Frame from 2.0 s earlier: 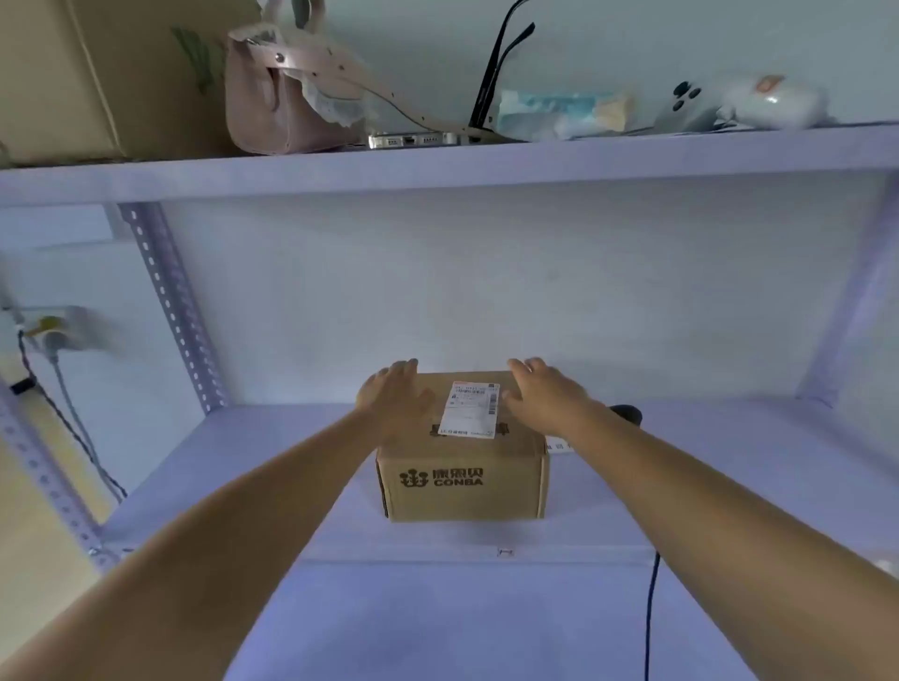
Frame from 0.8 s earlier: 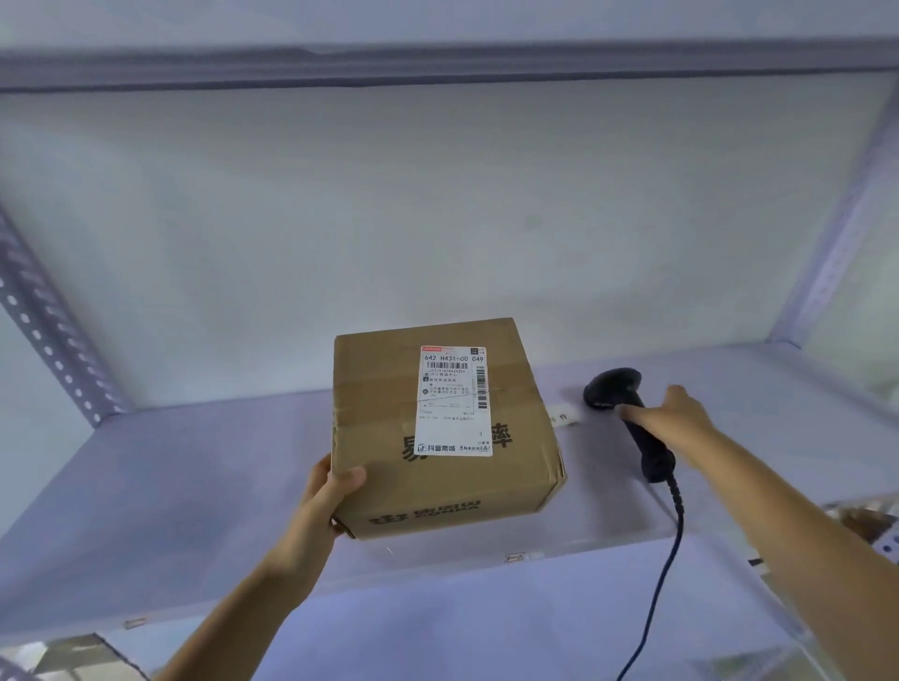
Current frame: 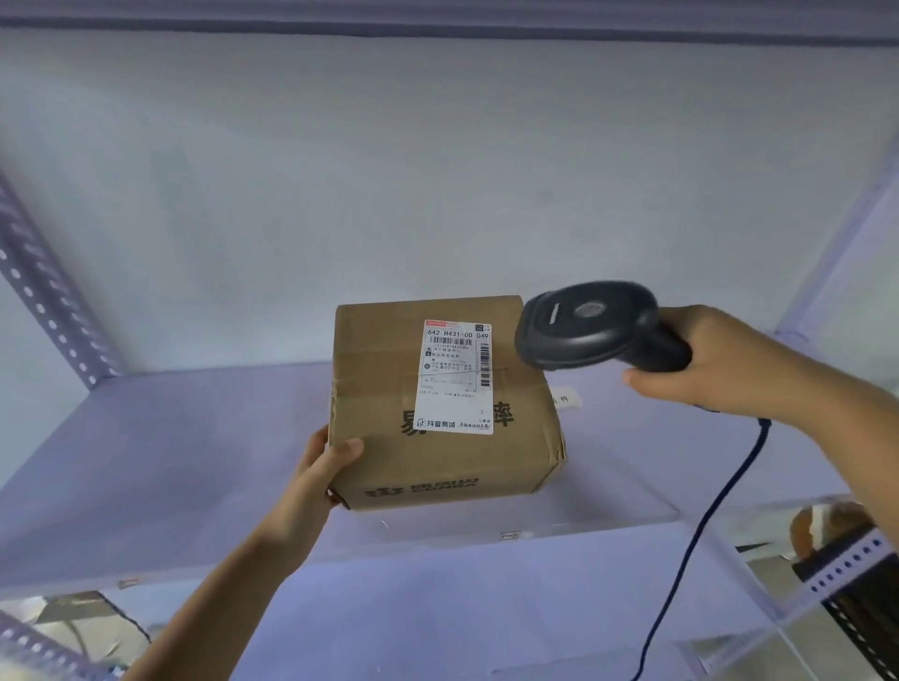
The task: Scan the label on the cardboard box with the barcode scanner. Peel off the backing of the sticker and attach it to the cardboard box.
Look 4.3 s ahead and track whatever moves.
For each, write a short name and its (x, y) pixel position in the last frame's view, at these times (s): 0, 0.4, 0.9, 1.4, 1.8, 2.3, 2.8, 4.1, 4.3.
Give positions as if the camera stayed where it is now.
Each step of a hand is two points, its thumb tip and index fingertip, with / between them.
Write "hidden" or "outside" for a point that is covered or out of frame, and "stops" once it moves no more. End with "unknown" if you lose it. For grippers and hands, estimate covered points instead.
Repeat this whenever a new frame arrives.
black barcode scanner: (618, 331) (581, 361) (580, 364) (577, 361) (638, 341) (631, 386) (629, 393) (621, 390) (621, 390)
right hand: (623, 375)/(622, 363) (603, 392)/(586, 392) (605, 395)/(592, 395) (603, 395)/(596, 396) (614, 344)/(626, 356) (616, 389)/(624, 394) (608, 393)/(633, 400) (550, 392)/(547, 406) (550, 392)/(551, 400)

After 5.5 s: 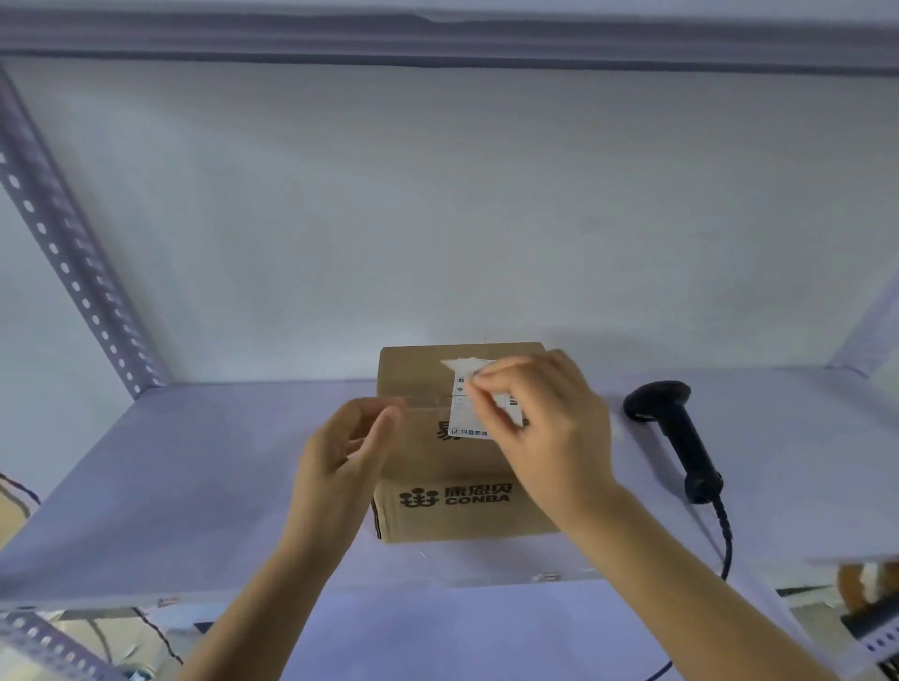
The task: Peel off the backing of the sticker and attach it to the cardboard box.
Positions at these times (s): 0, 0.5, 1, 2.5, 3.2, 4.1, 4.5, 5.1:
white sticker with printed characters: (471, 371) (444, 392) (456, 432) (462, 423) (459, 416) (459, 411) (456, 408) (457, 402)
left hand: (398, 406)/(410, 403) (429, 403)/(441, 444) (431, 429)/(448, 455) (453, 432)/(458, 450) (444, 440)/(457, 441) (447, 436)/(454, 437) (440, 427)/(457, 437) (441, 417)/(465, 431)
right hand: (482, 369)/(487, 383) (436, 435)/(429, 404) (493, 406)/(471, 419) (476, 414)/(465, 413) (476, 406)/(463, 407) (476, 405)/(464, 402) (471, 402)/(460, 399) (476, 396)/(460, 393)

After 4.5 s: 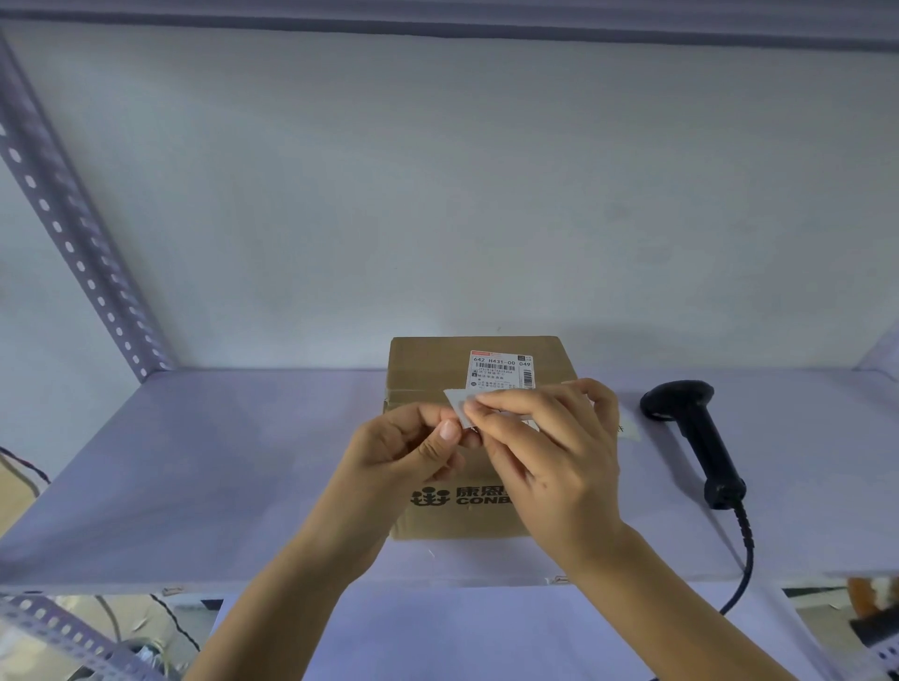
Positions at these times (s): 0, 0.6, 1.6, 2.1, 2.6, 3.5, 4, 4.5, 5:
left hand: (456, 428)/(474, 440) (458, 418)/(482, 433) (466, 418)/(490, 433) (464, 424)/(488, 441) (463, 425)/(481, 444) (461, 419)/(486, 414) (461, 414)/(490, 414) (465, 406)/(488, 415) (469, 409)/(492, 412)
right hand: (489, 401)/(477, 398) (495, 395)/(477, 392) (505, 395)/(486, 394) (498, 396)/(480, 399) (489, 407)/(471, 402) (502, 406)/(480, 390) (502, 405)/(481, 388) (498, 402)/(481, 388) (508, 403)/(487, 390)

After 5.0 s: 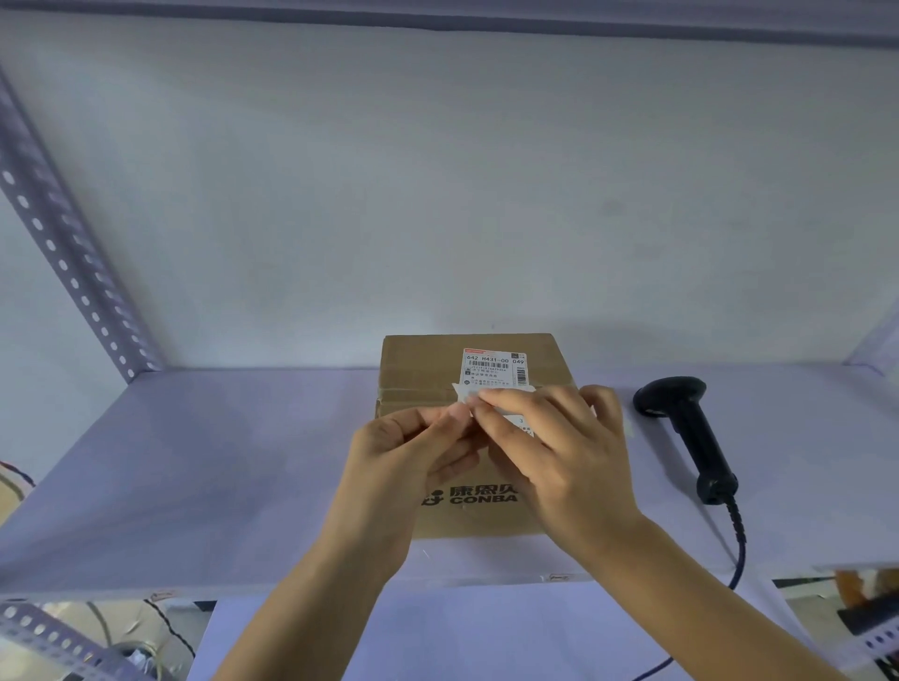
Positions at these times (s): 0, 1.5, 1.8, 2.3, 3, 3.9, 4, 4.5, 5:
white sticker with printed characters: (480, 402) (488, 398) (517, 366) (511, 382) (496, 378) (475, 341) stops
translucent sticker backing paper: hidden (482, 436) (391, 434) (314, 505) stops
left hand: (462, 409)/(486, 411) (457, 420)/(469, 434) (366, 442)/(375, 453) (256, 476)/(261, 480) (476, 359)/(496, 388) (447, 330)/(442, 345) (445, 331)/(440, 346) (440, 328)/(434, 339) (446, 337)/(460, 318)
right hand: (501, 402)/(481, 389) (505, 376)/(491, 399) (560, 339)/(547, 360) (547, 350)/(529, 369) (493, 384)/(488, 376) (496, 328)/(509, 351) (500, 326)/(512, 347) (488, 323)/(504, 335) (491, 330)/(486, 316)

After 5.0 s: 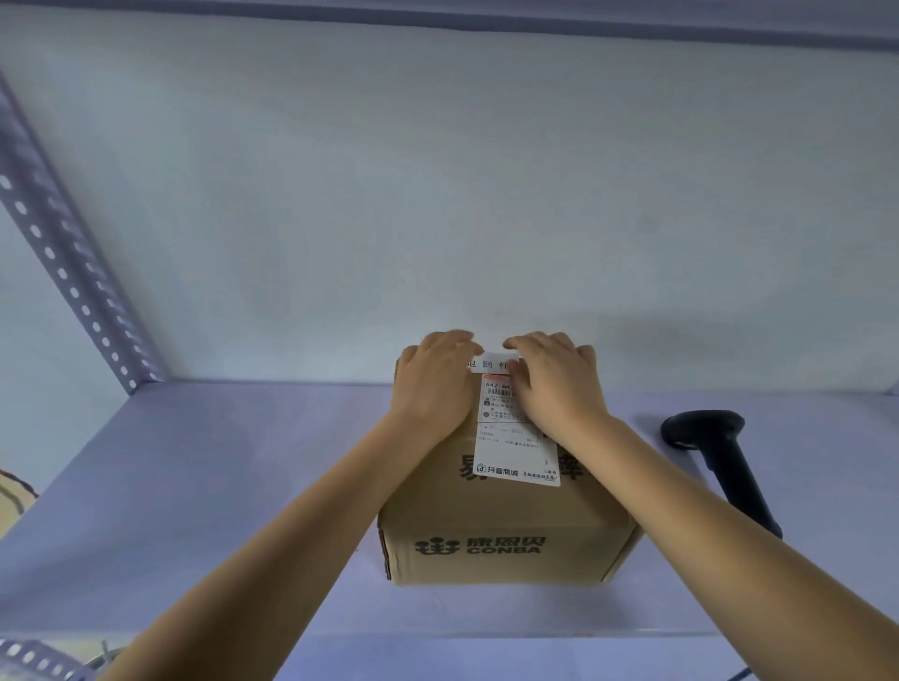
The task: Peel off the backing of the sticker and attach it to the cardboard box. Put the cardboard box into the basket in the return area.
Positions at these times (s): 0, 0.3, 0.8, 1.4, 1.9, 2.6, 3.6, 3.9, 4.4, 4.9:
brown cardboard box: (501, 472) (501, 472) (503, 470) (522, 455) (869, 508) outside outside outside outside outside
white sticker with printed characters: (490, 364) (487, 365) (489, 372) (518, 347) outside outside outside hidden outside outside
left hand: (464, 363)/(479, 341) (476, 387)/(470, 357) (469, 463)/(443, 382) (512, 565)/(414, 389) outside/(726, 419) outside outside unknown
right hand: (513, 357)/(507, 340) (507, 376)/(501, 359) (553, 460)/(579, 378) (572, 551)/(626, 385) outside unknown

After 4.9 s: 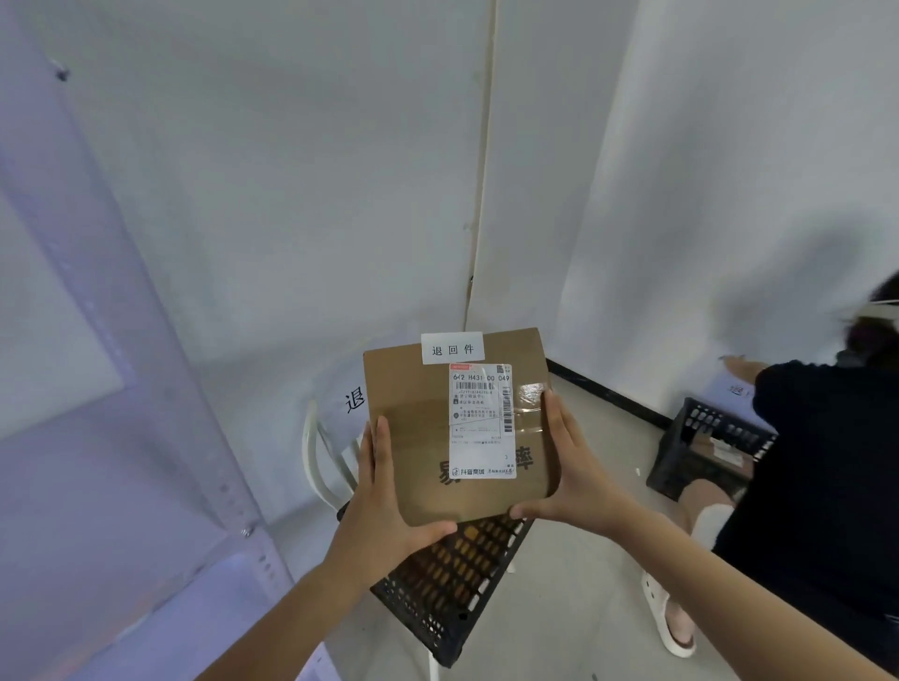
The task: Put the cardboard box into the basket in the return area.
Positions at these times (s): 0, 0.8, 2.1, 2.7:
brown cardboard box: (458, 427) (481, 415) (460, 496) (450, 501)
white sticker with printed characters: (452, 348) (449, 370) (433, 464) (422, 472)
left hand: (460, 520)/(369, 417) (519, 467)/(423, 433) (472, 529)/(408, 502) (455, 534)/(402, 514)
right hand: (503, 509)/(553, 381) (533, 449)/(508, 365) (494, 503)/(473, 450) (479, 501)/(462, 457)

